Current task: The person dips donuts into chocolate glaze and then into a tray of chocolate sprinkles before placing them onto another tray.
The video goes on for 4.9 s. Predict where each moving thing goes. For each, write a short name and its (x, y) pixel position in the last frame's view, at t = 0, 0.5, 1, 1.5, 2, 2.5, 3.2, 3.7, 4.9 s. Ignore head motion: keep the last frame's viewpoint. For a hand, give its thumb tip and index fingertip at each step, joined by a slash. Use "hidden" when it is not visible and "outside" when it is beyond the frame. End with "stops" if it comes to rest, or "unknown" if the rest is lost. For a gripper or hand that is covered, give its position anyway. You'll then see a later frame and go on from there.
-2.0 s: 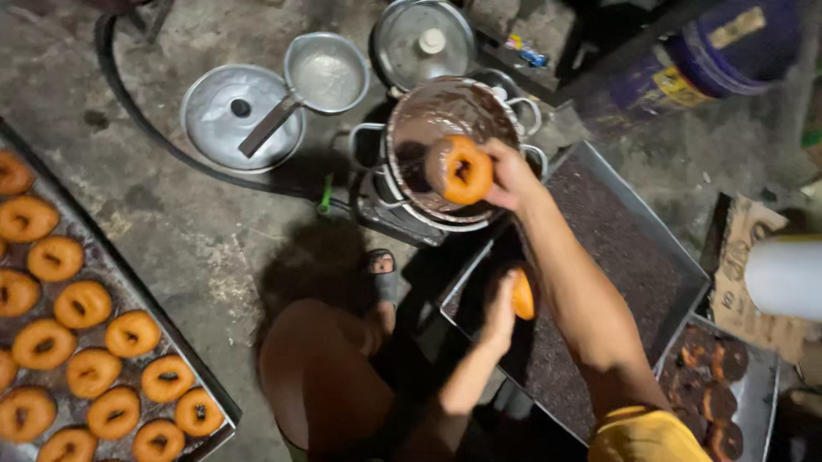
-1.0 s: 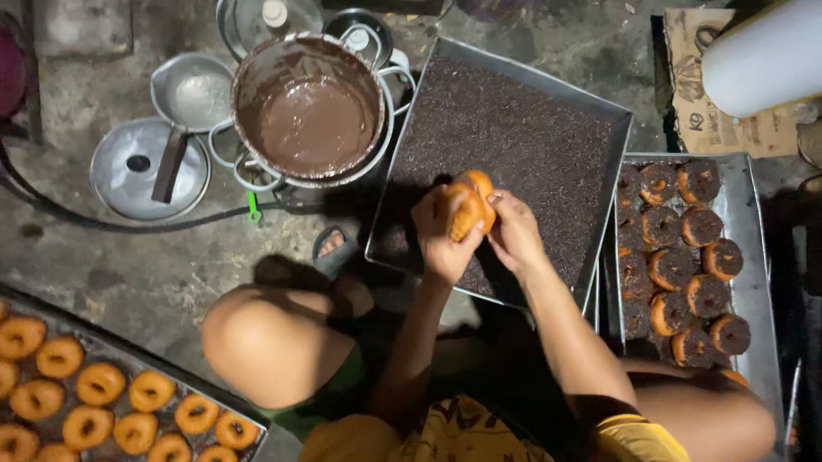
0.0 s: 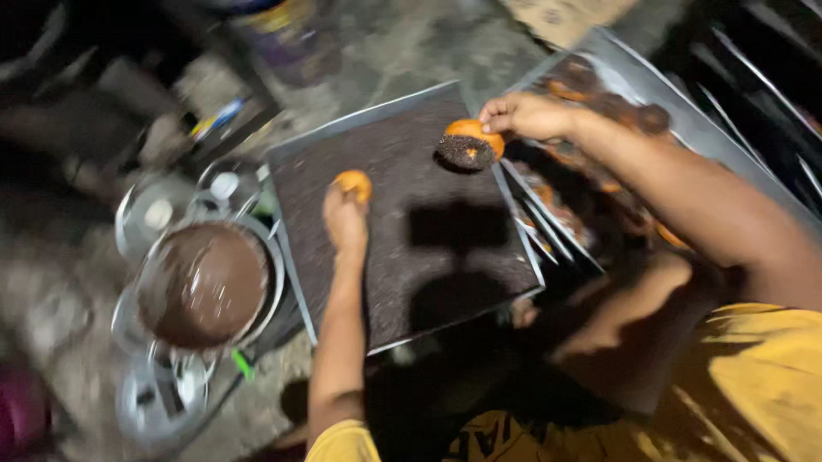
ring donut: (470, 145) (811, 275) (801, 290) outside stops
ring donut: (352, 187) (335, 186) (490, 182) (612, 214) (764, 266) hidden hidden hidden hidden
ring donut: hidden (771, 223) (771, 223) (771, 223) (771, 223) (770, 210) (554, 272) (329, 335) (202, 427)
ring donut: hidden hidden hidden hidden hidden hidden hidden outside (327, 294)
left hand: (351, 191)/(338, 181) (342, 194)/(331, 190) (467, 180)/(474, 172) (583, 202)/(595, 204) (506, 214)/(508, 203) (295, 274)/(289, 264) outside outside (305, 321)/(308, 287)
right hand: (487, 127)/(482, 128) outside/(813, 270) (766, 280)/(779, 270) (653, 219)/(637, 202) (804, 265)/(809, 262) (761, 206)/(779, 218) (451, 258)/(436, 252) (417, 238)/(385, 229) (316, 346)/(299, 307)

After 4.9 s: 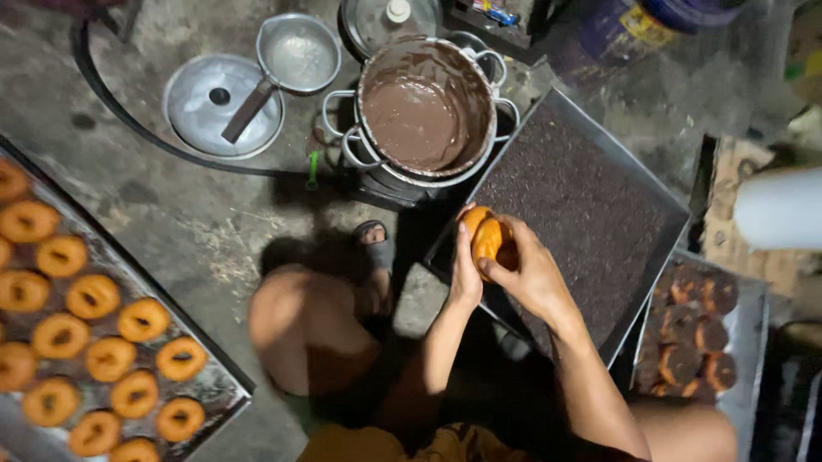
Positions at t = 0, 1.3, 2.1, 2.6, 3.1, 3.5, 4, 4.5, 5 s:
ring donut: (488, 241) (456, 144) (570, 288) (572, 236) (582, 175) (797, 302) outside outside outside
ring donut: (474, 223) (447, 226) (497, 247) (517, 251) (500, 237) (510, 216) (519, 220) (669, 334) outside
left hand: (460, 225)/(475, 204) (428, 222)/(431, 201) (488, 242)/(501, 229) (529, 270)/(537, 240) (518, 242)/(512, 230) (503, 225)/(505, 214) (511, 236)/(511, 222) (654, 322)/(663, 312) (643, 367)/(641, 360)
right hand: (482, 259)/(496, 219) (502, 130)/(470, 128) (519, 289)/(537, 253) (566, 232)/(551, 223) (549, 182)/(550, 177) (707, 275)/(698, 268) outside (670, 439)/(671, 429) outside

